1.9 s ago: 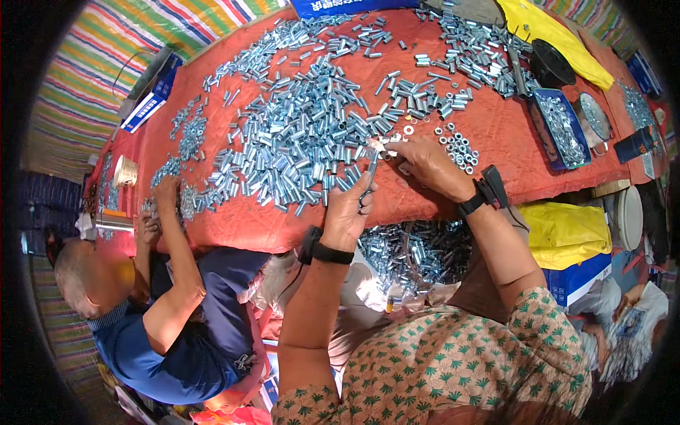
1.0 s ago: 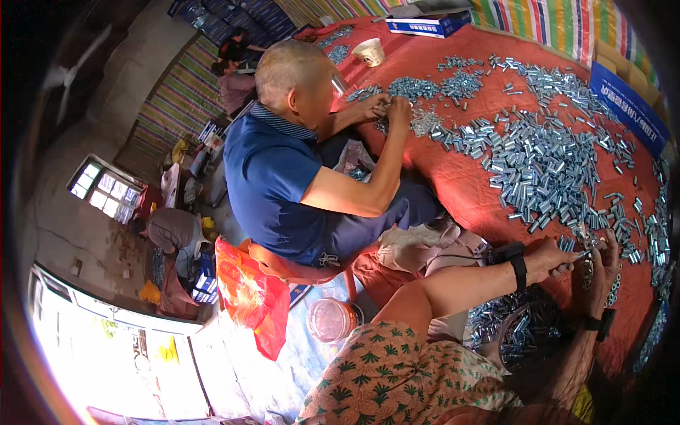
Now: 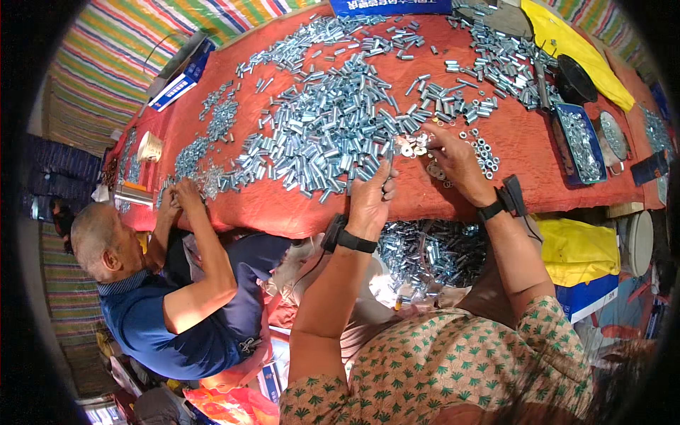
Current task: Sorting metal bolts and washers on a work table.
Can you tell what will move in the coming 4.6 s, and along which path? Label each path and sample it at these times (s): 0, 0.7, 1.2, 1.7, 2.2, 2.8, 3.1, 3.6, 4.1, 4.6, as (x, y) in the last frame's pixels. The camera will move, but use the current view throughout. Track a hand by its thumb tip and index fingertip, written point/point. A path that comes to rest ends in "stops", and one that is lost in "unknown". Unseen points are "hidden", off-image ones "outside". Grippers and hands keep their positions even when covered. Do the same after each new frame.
bunch of silver bolts: (364, 172) (382, 178) (384, 177) (386, 177) (391, 177) (389, 176) (392, 176) stops
silver sleeve anchor bolt: (388, 166) (406, 165) (405, 167) (408, 166) (412, 169) (413, 167) (415, 167) (417, 168) (419, 174) (419, 177)
silver hex nut: hidden hidden hidden hidden hidden hidden hidden (424, 154) (425, 167) (424, 170)
left hand: (384, 162)/(387, 164) (398, 174)/(398, 174) (400, 175)/(400, 177) (402, 175)/(404, 175) (408, 176)/(408, 177) (406, 175)/(406, 177) (408, 176)/(407, 178) (409, 177)/(407, 179) (413, 181)/(412, 183) (414, 181)/(412, 184)
right hand: (432, 152)/(426, 125) (417, 151)/(413, 124) (417, 158)/(411, 133) (419, 158)/(415, 137) (423, 157)/(420, 131) (473, 125)/(474, 107) (463, 137)/(459, 118) (430, 161)/(418, 128) (428, 165)/(418, 128) (423, 166)/(419, 125)

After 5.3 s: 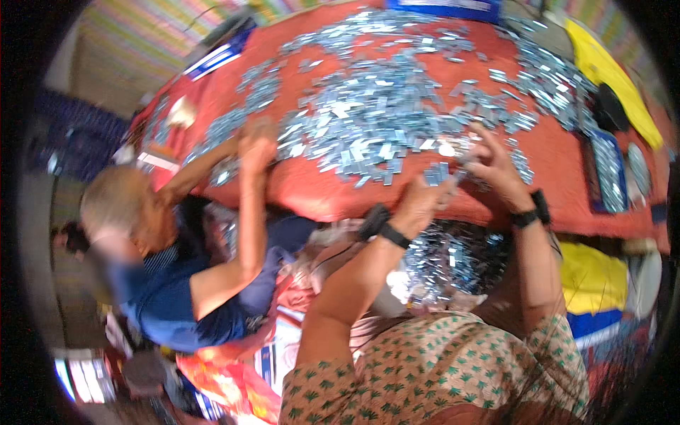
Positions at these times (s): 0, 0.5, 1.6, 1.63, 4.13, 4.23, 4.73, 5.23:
bunch of silver bolts: (436, 174) (436, 173) (409, 230) (408, 232) (435, 256) (424, 250) (412, 260) (403, 255)
silver sleeve anchor bolt: (458, 176) (460, 173) (430, 217) (428, 219) hidden hidden hidden hidden
left hand: (455, 181)/(453, 184) (454, 177)/(447, 180) (425, 225)/(427, 232) (422, 226)/(425, 233) (444, 260)/(442, 256) (433, 266)/(436, 254) (425, 267)/(431, 259) (420, 256)/(425, 251)
right hand: (469, 166)/(470, 127) (468, 165)/(465, 130) (465, 229)/(472, 192) (464, 227)/(471, 192) (597, 181)/(608, 160) (603, 194)/(601, 169) unknown

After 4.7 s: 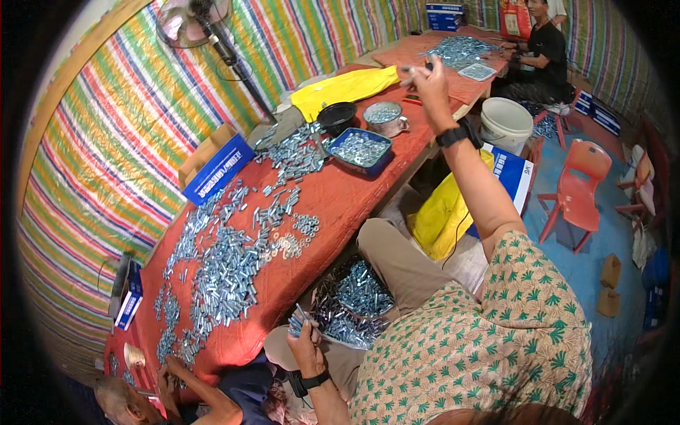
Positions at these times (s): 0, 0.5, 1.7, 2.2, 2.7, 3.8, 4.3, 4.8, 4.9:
bunch of silver bolts: (296, 324) (290, 327) (247, 296) (249, 292) (249, 291) (274, 274) (267, 284) stops
silver sleeve anchor bolt: (301, 312) (295, 313) (251, 279) (255, 276) (253, 274) (282, 262) (274, 270) stops
left hand: (308, 321)/(308, 315) (299, 319)/(302, 315) (248, 283)/(252, 285) (255, 279)/(258, 279) (253, 280)/(257, 279) (284, 269)/(286, 271) (274, 276)/(276, 279) (277, 276)/(279, 280) (279, 275)/(282, 279)
right hand: (410, 70)/(429, 55) (397, 82)/(413, 63) (272, 259)/(256, 246) (284, 257)/(268, 246) (260, 244)/(253, 238) (283, 259)/(272, 246) (282, 252)/(268, 243) stops

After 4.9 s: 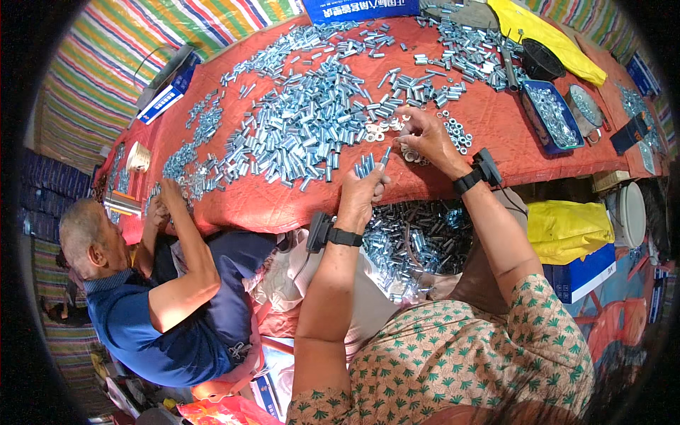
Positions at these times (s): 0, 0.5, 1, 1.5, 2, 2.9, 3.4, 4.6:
bunch of silver bolts: (364, 167) (373, 165) (372, 165) (383, 170) (383, 169) (382, 166) (392, 171) (389, 168)
silver sleeve anchor bolt: (386, 157) (392, 158) (392, 156) (407, 162) (405, 160) (402, 158) (415, 165) (414, 154)
left hand: (381, 164)/(380, 171) (390, 160)/(392, 162) (388, 161)/(389, 164) (399, 169)/(398, 174) (400, 168)/(400, 169) (397, 163)/(400, 169) (409, 170)/(410, 176) (401, 170)/(399, 174)
right hand: (403, 137)/(397, 111) (404, 144)/(391, 118) (425, 163)/(414, 136) (419, 153)/(415, 120) (420, 153)/(408, 132) (451, 156)/(441, 136) (428, 156)/(422, 124) (415, 150)/(407, 114)

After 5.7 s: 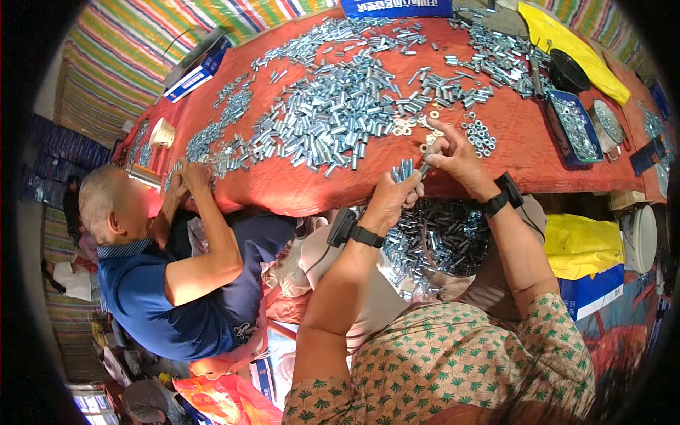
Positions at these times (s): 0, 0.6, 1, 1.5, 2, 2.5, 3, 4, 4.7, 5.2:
bunch of silver bolts: (402, 171) (393, 187) (384, 171) (392, 166) (408, 174) (392, 170) (396, 168) (392, 162) (394, 167) (403, 169)
silver sleeve anchor bolt: (423, 171) (416, 189) hidden hidden hidden hidden hidden hidden hidden hidden
silver sleeve anchor bolt: hidden hidden hidden (406, 159) (427, 164) (411, 162) (416, 161) (409, 149) (412, 157) (421, 164)
silver hex nut: (427, 164) (421, 185) hidden hidden hidden hidden hidden hidden hidden hidden
left hand: (418, 172)/(419, 177) (410, 190)/(410, 192) (398, 172)/(396, 176) (410, 165)/(406, 171) (424, 177)/(421, 180) (409, 171)/(412, 177) (412, 168)/(417, 175) (409, 157)/(413, 161) (410, 162)/(414, 168) (419, 168)/(422, 173)
right hand: (428, 159)/(428, 122) (422, 166)/(419, 134) (449, 99)/(451, 80) (432, 130)/(429, 103) (433, 163)/(428, 132) (425, 152)/(421, 122) (426, 143)/(422, 122) (437, 151)/(432, 128) (437, 145)/(431, 121) (467, 148)/(463, 127)

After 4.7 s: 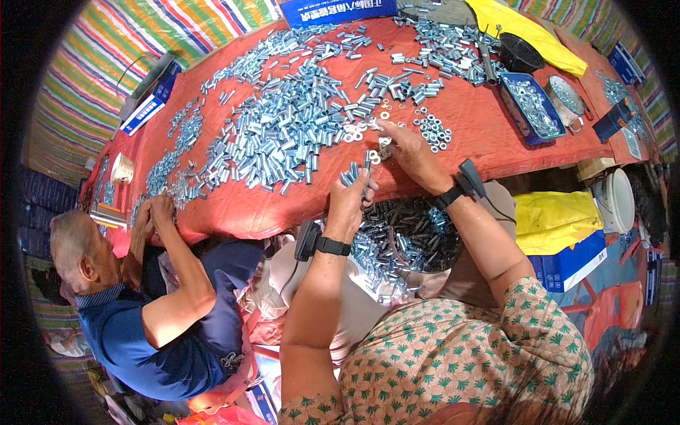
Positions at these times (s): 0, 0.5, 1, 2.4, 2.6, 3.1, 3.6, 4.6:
bunch of silver bolts: (350, 175) (358, 176) (365, 177) (366, 176) (367, 177) (373, 182) (369, 186) (357, 188)
silver sleeve anchor bolt: (367, 163) (377, 168) (385, 168) (384, 164) (387, 168) (396, 174) (389, 180) (378, 182)
silver hex nut: hidden hidden hidden hidden (418, 149) (402, 163) (392, 175) (379, 175)
left hand: (366, 168)/(370, 173) (375, 172)/(379, 177) (382, 175)/(386, 179) (382, 171)/(384, 177) (385, 174)/(388, 179) (392, 182)/(392, 184) (388, 185)/(388, 188) (377, 187)/(380, 190)
right hand: (391, 147)/(382, 123) (422, 145)/(416, 124) (403, 152)/(397, 131) (429, 147)/(434, 144) (421, 146)/(420, 135) (407, 169)/(392, 143) (390, 170)/(384, 132) (381, 173)/(378, 136)

